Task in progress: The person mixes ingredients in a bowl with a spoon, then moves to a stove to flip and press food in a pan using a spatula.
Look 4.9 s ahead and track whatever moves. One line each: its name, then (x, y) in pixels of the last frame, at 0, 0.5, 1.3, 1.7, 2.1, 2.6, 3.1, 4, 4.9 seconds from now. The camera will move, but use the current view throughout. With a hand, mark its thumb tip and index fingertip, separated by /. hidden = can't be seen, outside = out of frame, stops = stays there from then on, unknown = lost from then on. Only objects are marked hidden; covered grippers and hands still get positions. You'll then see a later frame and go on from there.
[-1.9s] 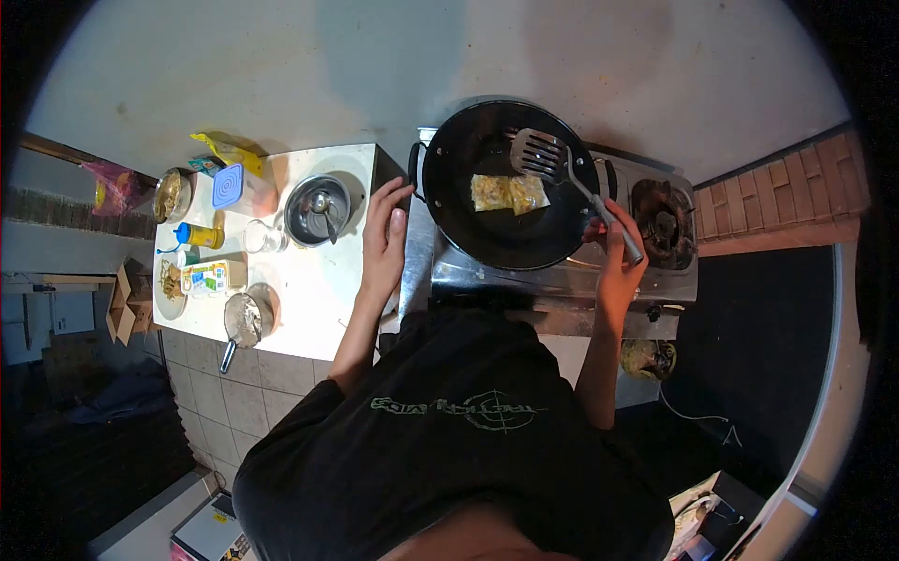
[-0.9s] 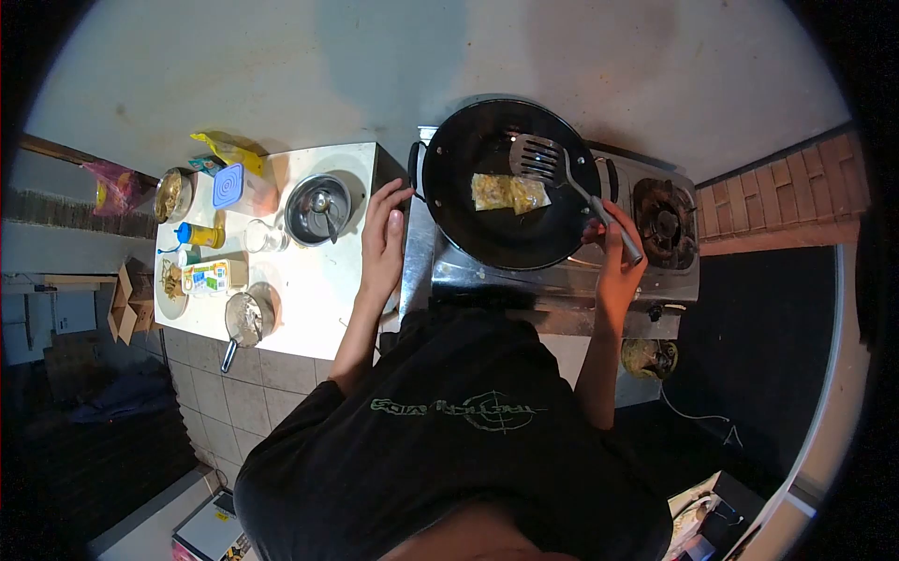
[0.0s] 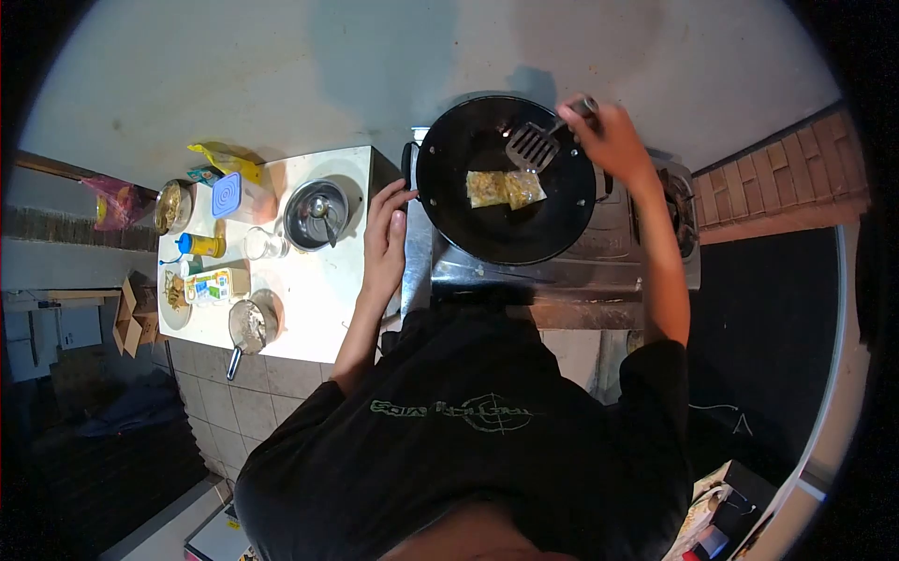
slotted metal spatula: (546, 136) (537, 122) (545, 132) (547, 163) (564, 178) (556, 185) (550, 192) (563, 175) (545, 165)
golden square pastry parcel: (486, 188) (486, 188) (484, 176) (483, 174) (496, 169) stops
pale-edged square pastry parcel: (524, 189) (524, 189) (517, 196) (504, 204) (502, 203) (499, 201) stops
left hand: (403, 211)/(416, 195) (387, 212)/(400, 195) (389, 209)/(402, 193) (377, 214)/(390, 198) unknown
right hand: (566, 109)/(569, 109) (518, 87)/(535, 84) (545, 89)/(558, 99) (560, 117)/(565, 129) (582, 132)/(591, 148) (578, 143)/(588, 164) (575, 155)/(587, 174) (577, 156)/(589, 162) (567, 159)/(576, 161)

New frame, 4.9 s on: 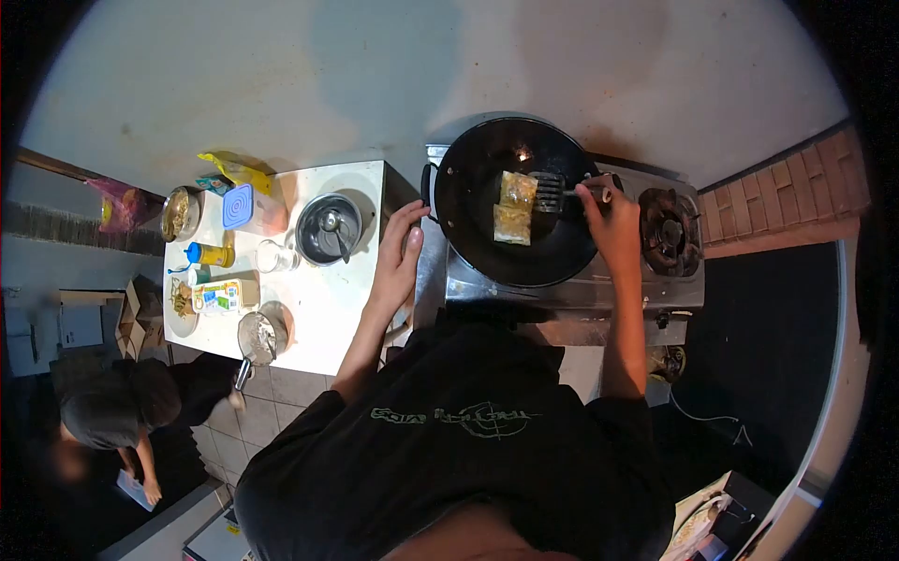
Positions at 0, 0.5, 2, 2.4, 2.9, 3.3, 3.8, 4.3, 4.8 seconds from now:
slotted metal spatula: (563, 194) (567, 196) (574, 201) (572, 196) (574, 199) (582, 199) (584, 217) (591, 215) (577, 205)
right hand: (585, 189)/(593, 190) (592, 183)/(599, 186) (587, 181)/(601, 190) (592, 181)/(604, 191) (591, 182)/(602, 191) (606, 183)/(613, 187) (615, 186)/(613, 191) (607, 162)/(610, 167) (590, 140)/(595, 162)

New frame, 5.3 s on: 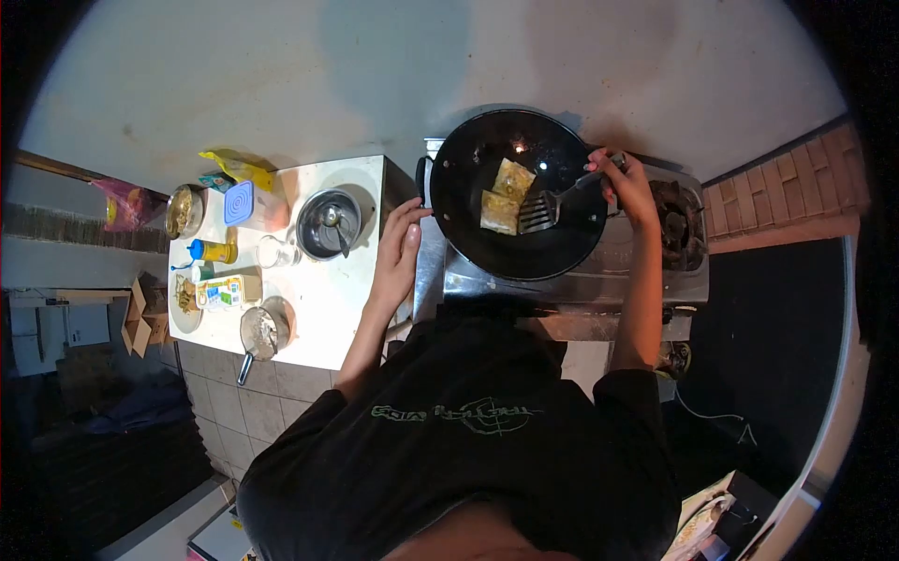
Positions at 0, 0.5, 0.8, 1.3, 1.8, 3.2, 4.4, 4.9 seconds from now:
slotted metal spatula: (559, 199) (562, 203) (560, 208) (573, 212) (582, 197) (578, 166) (576, 163) (571, 164)
pale-edged square pastry parcel: (500, 213) (508, 211) (509, 213) (532, 213) stops
right hand: (598, 152)/(594, 160) (585, 156)/(584, 173) (573, 164)/(580, 180) (586, 163)/(596, 184) (590, 172)/(602, 190) (588, 156)/(601, 169) (589, 159)/(599, 174) (583, 163)/(589, 176)

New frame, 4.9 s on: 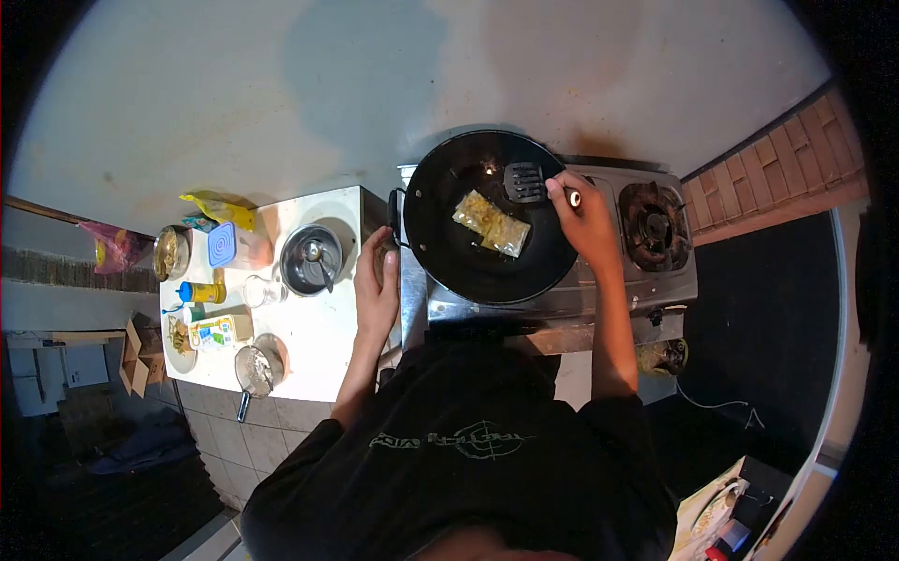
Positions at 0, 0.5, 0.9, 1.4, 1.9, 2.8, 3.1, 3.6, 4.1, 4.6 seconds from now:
left hand: (393, 253)/(387, 230) (398, 260)/(391, 236) (404, 263)/(399, 240) stops
right hand: (552, 183)/(560, 195) (591, 195)/(581, 210) (575, 200)/(567, 216) (564, 198)/(560, 213) (569, 199)/(562, 217) (545, 151)/(557, 171) (551, 156)/(560, 177) stops

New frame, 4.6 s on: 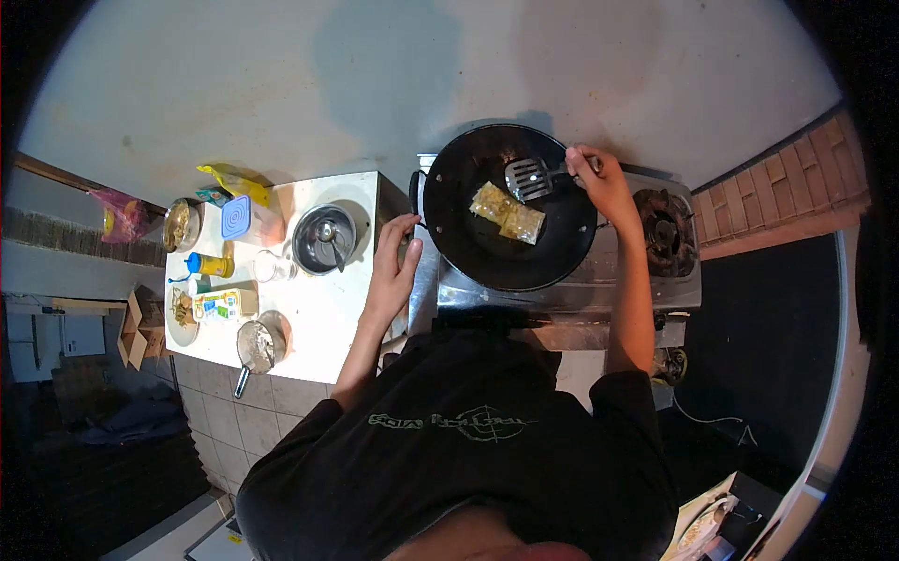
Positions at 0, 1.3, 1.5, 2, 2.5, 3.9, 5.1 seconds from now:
slotted metal spatula: (548, 174) (568, 197) (561, 203) (549, 216) (537, 230) (544, 218) (537, 199)
golden square pastry parcel: (492, 202) (498, 196) (497, 197) (503, 194) (513, 197) (501, 194) (483, 208)
pale-edged square pastry parcel: (523, 223) (511, 230) (507, 230) (494, 226) (481, 214) (485, 225) (511, 236)
right hand: (571, 150)/(578, 171) (584, 143)/(591, 168) (585, 148)/(587, 169) (590, 170)/(583, 185) (576, 211)/(576, 220) (567, 226)/(574, 219) (579, 178)/(574, 181)

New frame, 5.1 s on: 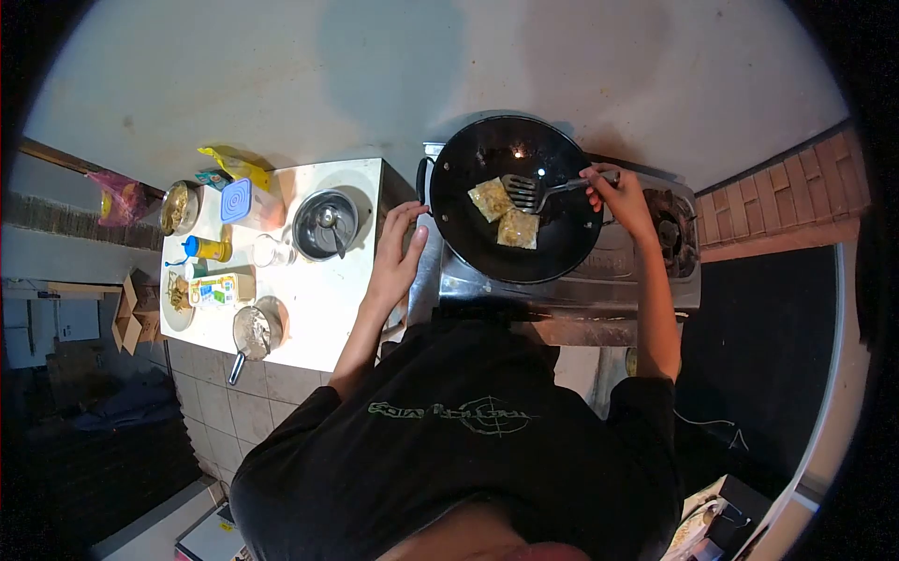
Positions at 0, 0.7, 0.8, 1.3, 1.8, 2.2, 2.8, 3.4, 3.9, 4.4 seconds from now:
slotted metal spatula: (545, 192) (547, 176) (544, 180) (567, 203) (563, 156) (553, 151) (545, 171) (552, 179) (565, 201) (566, 163)
golden square pastry parcel: (490, 199) (497, 197) (491, 200) (504, 185) (499, 187) (499, 187) (495, 194) (497, 195) (502, 197) (505, 188)
right hand: (588, 174)/(582, 177) (580, 151)/(575, 155) (579, 154)/(574, 159) (602, 192)/(599, 192) (591, 151)/(590, 142) (580, 141)/(577, 137) (591, 152)/(583, 154) (601, 158)/(592, 164) (604, 168)/(599, 178) (592, 141)/(591, 148)

